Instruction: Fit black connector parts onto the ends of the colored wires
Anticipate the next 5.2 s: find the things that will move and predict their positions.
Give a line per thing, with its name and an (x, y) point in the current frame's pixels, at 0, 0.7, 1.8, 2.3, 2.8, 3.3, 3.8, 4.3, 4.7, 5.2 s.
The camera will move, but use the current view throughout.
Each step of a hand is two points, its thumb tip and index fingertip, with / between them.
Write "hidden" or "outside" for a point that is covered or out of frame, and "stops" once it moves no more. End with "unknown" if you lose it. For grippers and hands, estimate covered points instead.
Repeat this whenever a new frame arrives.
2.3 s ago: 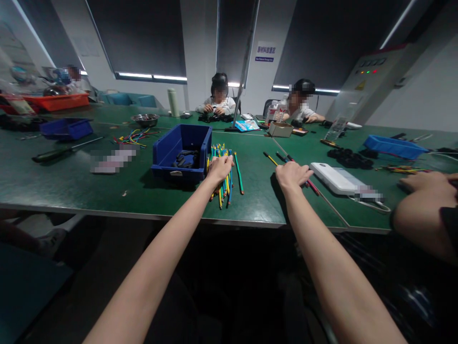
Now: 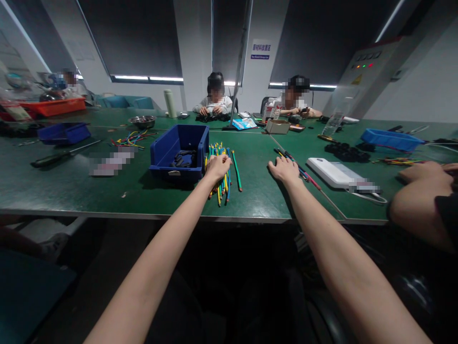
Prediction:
right hand: (271, 162)/(277, 161) (272, 162)/(276, 165) (253, 165)/(252, 158) (238, 172)/(231, 163) (235, 174)/(229, 168) (234, 175)/(230, 171) (234, 174)/(231, 171) (233, 175)/(231, 172) (235, 173)/(231, 173) (241, 166)/(235, 166)

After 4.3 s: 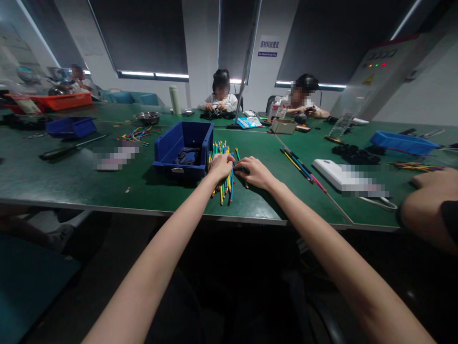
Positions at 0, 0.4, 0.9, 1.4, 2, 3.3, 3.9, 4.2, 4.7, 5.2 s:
blue wire: (237, 165) (240, 166) (239, 162) (237, 156) (236, 148) (243, 155) (249, 162) (249, 162) (250, 163) (252, 159)
left hand: (230, 163)/(234, 162) (230, 163)/(234, 162) (231, 164)/(236, 162) (234, 161)/(237, 158) (229, 156)/(224, 142) (237, 158)/(237, 161) (240, 161)/(240, 161) (238, 161)/(239, 162) (235, 160)/(238, 163) (229, 152)/(239, 152)
right hand: (236, 173)/(234, 171) (239, 172)/(235, 172) (245, 165)/(238, 164) (249, 158)/(238, 155) (253, 157)/(243, 149) (256, 159)/(250, 156) (249, 164)/(245, 162) (244, 162)/(242, 162) (243, 159)/(244, 168) (247, 157)/(246, 162)

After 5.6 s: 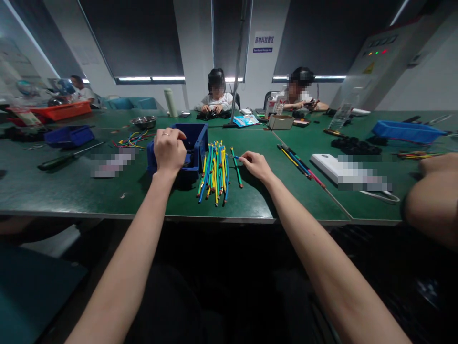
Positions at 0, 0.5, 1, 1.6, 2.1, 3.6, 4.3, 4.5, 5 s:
black connector sleeve: hidden hidden hidden (190, 158) (190, 152) (231, 157) stops
left hand: (181, 142)/(188, 141) (188, 164)/(192, 159) (188, 164)/(193, 161) (186, 165)/(193, 163) (191, 155)/(193, 154) (234, 159)/(235, 159) stops

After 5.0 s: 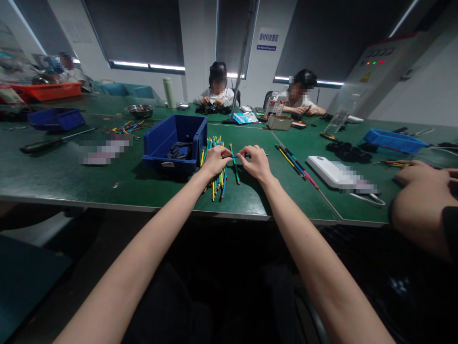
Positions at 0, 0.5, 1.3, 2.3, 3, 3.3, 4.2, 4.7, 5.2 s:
blue wire: (245, 157) (243, 157) (240, 158) (238, 154) (240, 153) (240, 154) (239, 149) (240, 153) (242, 153)
left hand: (232, 159)/(232, 156) (232, 159)/(233, 156) (232, 159)/(232, 155) (224, 150)/(226, 158) (224, 148)/(225, 155) (227, 150)/(227, 158) (223, 147)/(225, 155) (231, 154)/(231, 163) (230, 154)/(230, 163)
right hand: (238, 156)/(240, 158) (239, 158)/(237, 156) (232, 156)/(234, 152) (233, 156)/(233, 155) (238, 150)/(237, 157) (242, 148)/(242, 158) (244, 150)/(247, 149) (246, 154)/(246, 154) (258, 154)/(251, 151)

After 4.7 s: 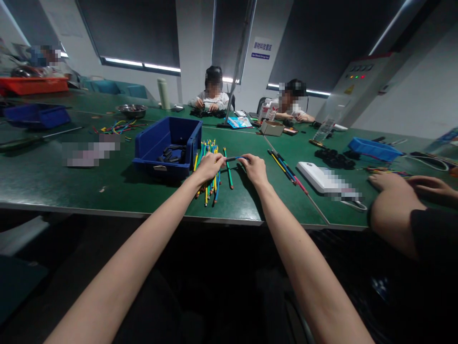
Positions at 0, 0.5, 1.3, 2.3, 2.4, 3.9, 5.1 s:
blue wire: (234, 158) (236, 158) (237, 159) (245, 160) (245, 161) (244, 164) (251, 164)
black connector sleeve: (228, 159) (230, 160) (229, 158) (237, 156) (237, 157) (236, 158) (241, 155)
left hand: (225, 158)/(225, 167) (224, 158)/(224, 168) (221, 155)/(222, 163) (220, 160)/(223, 161) (220, 160)/(223, 161) (227, 169)/(229, 167) (226, 168)/(229, 168)
right hand: (239, 159)/(240, 158) (251, 159)/(244, 155) (236, 160)/(231, 158) (241, 160)/(239, 159) (242, 161)/(240, 159) (232, 166)/(231, 164) (244, 160)/(244, 163)

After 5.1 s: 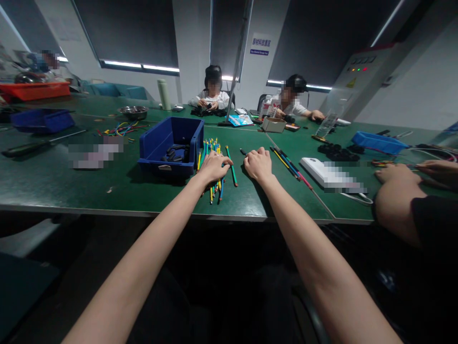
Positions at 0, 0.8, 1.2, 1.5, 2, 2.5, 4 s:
blue wire: (254, 161) (285, 162) stops
black connector sleeve: (244, 153) (276, 152) stops
left hand: (229, 166)/(232, 166) (229, 166)/(232, 166) (229, 165)/(232, 166) (229, 165)/(232, 166) (226, 162)/(231, 161) (217, 159)/(218, 152) (214, 162)/(220, 158)
right hand: (247, 158)/(247, 161) (276, 162)/(279, 163) (275, 161)/(278, 162) (275, 161)/(280, 162) (275, 161)/(279, 160) (273, 162)/(277, 159) (225, 161)/(225, 157)

